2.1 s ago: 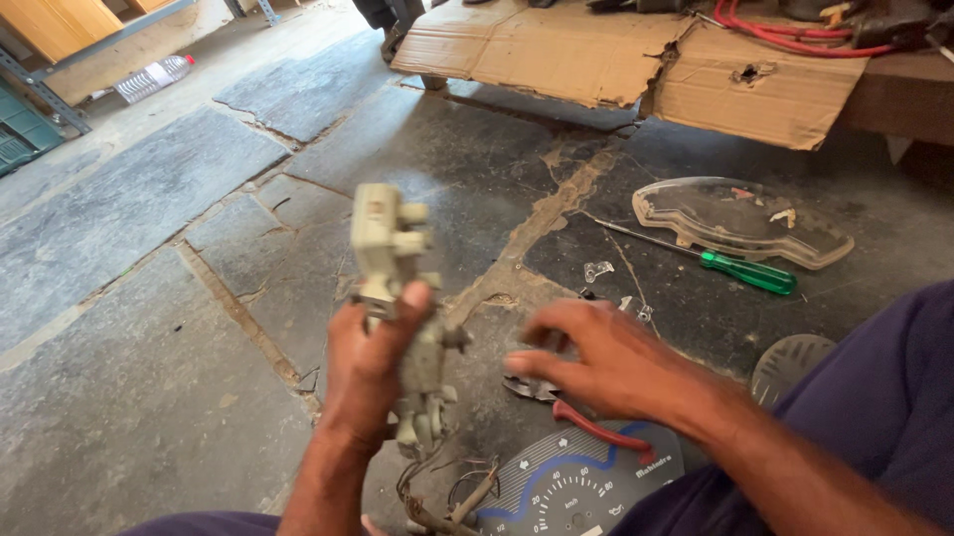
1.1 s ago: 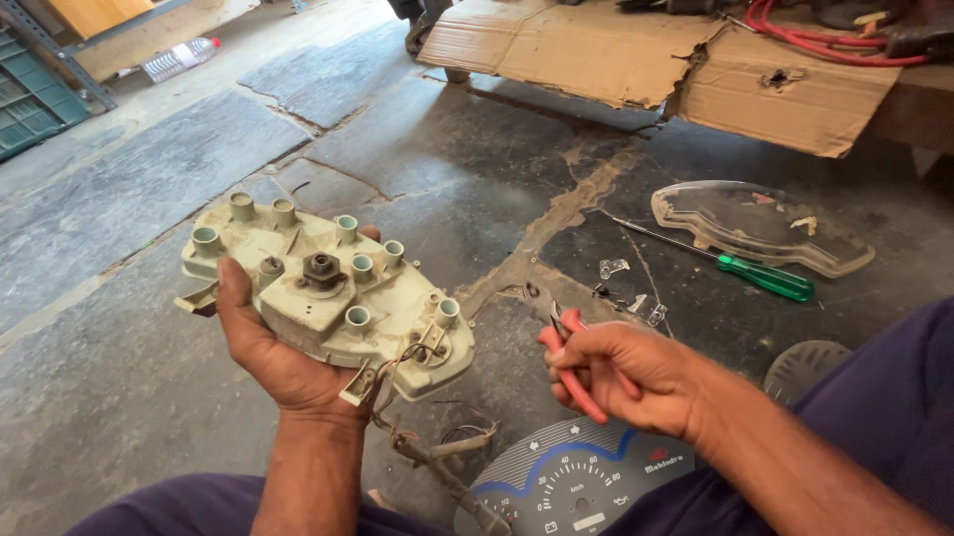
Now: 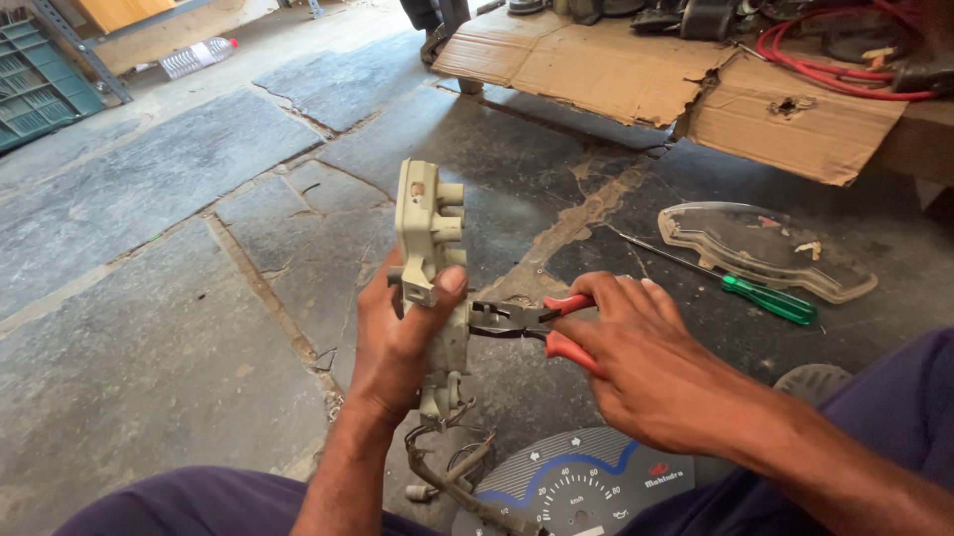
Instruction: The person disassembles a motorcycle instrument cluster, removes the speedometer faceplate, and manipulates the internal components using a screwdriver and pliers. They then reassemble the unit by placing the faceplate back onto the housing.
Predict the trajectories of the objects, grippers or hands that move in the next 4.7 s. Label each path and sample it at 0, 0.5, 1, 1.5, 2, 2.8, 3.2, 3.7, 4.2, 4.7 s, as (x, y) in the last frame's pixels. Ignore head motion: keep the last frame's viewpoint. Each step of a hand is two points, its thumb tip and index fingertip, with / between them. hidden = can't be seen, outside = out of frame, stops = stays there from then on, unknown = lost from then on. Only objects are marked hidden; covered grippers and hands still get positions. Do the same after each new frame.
cream plastic instrument cluster housing: (437, 298) (444, 307) (443, 304) (466, 316) (471, 321) (438, 330) (438, 316) (457, 314) (465, 330) (434, 336)
red-handled pliers: (546, 323) (550, 324) (581, 361) (574, 382) (572, 387) (552, 318) (567, 388) (572, 419) (570, 411) (551, 365)
left hand: (458, 274)/(452, 237) (453, 261)/(467, 293) (461, 284)/(460, 273) (494, 300)/(489, 269) (507, 312)/(497, 252) (428, 256)/(462, 279) (445, 277)/(466, 290) (474, 307)/(485, 302) (491, 319)/(491, 283) (458, 288)/(465, 318)
right hand: (593, 367)/(555, 347) (591, 359)/(561, 326) (591, 430)/(556, 392) (577, 443)/(552, 418) (589, 446)/(560, 420) (559, 343)/(538, 289) (570, 433)/(548, 433) (590, 421)/(556, 476) (591, 465)/(590, 467) (575, 404)/(562, 365)

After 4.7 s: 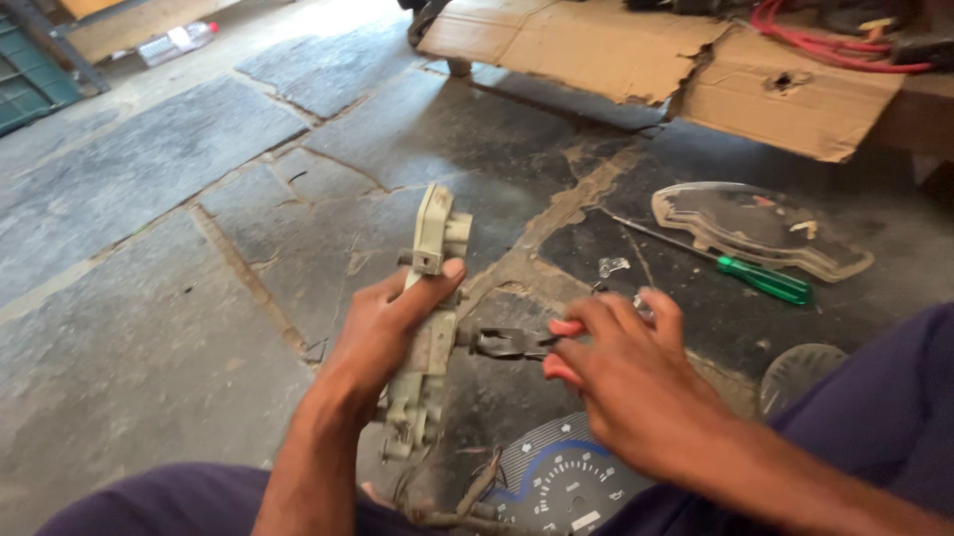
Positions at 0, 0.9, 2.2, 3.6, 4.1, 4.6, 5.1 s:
cream plastic instrument cluster housing: (426, 320) (452, 313) (420, 304) (418, 323) (426, 311) (433, 318) (414, 338)
red-handled pliers: (546, 348) (553, 405) (541, 408) (545, 386) (540, 424) (537, 425) (533, 344)
left hand: (450, 271)/(458, 302) (486, 308)/(482, 248) (432, 279)/(452, 295) (448, 300)/(449, 283) (442, 313)/(453, 296) (452, 314)/(462, 313) (440, 268)/(462, 305)
right hand: (570, 387)/(557, 347) (560, 435)/(539, 456) (555, 414)/(522, 476) (541, 416)/(523, 429) (556, 421)/(540, 495) (546, 448)/(557, 498) (549, 384)/(548, 349)

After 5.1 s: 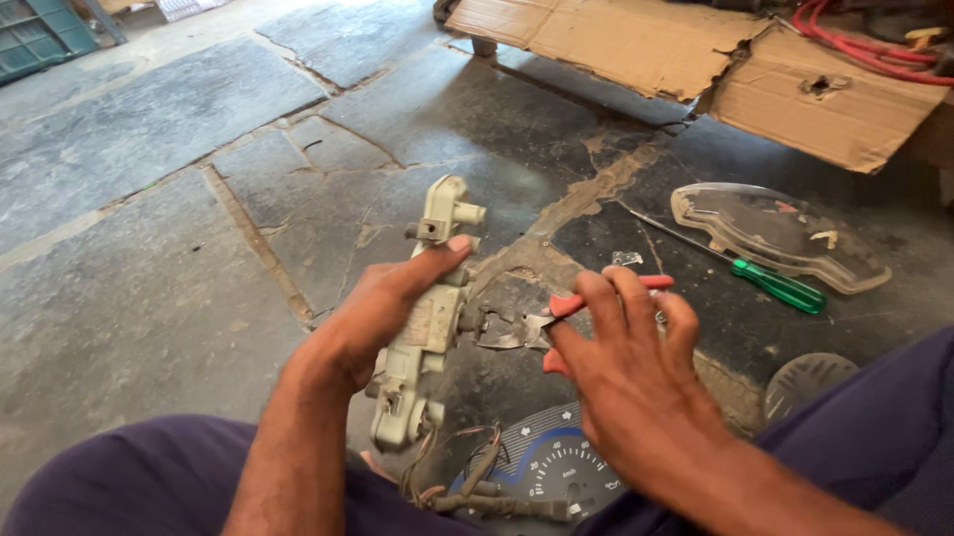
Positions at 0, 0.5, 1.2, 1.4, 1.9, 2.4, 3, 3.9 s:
cream plastic instrument cluster housing: (426, 313) (436, 287) (458, 306) (455, 309) (431, 276) (458, 297) (453, 296) (452, 317)
red-handled pliers: (546, 328) (541, 402) (547, 418) (548, 406) (559, 363) (544, 421) (536, 423) (547, 410)
left hand: (458, 244)/(476, 284) (453, 273)/(466, 278) (491, 312)/(501, 252) (494, 309)/(499, 256) (450, 251)/(457, 274) (475, 320)/(486, 289) (467, 302)/(486, 285) (484, 298)/(480, 309)
right hand: (559, 368)/(560, 334) (559, 404)/(535, 470) (545, 436)/(557, 480) (541, 438)/(562, 439) (552, 395)/(542, 409) (572, 405)/(543, 497) (564, 414)/(541, 502) (549, 448)/(585, 477)

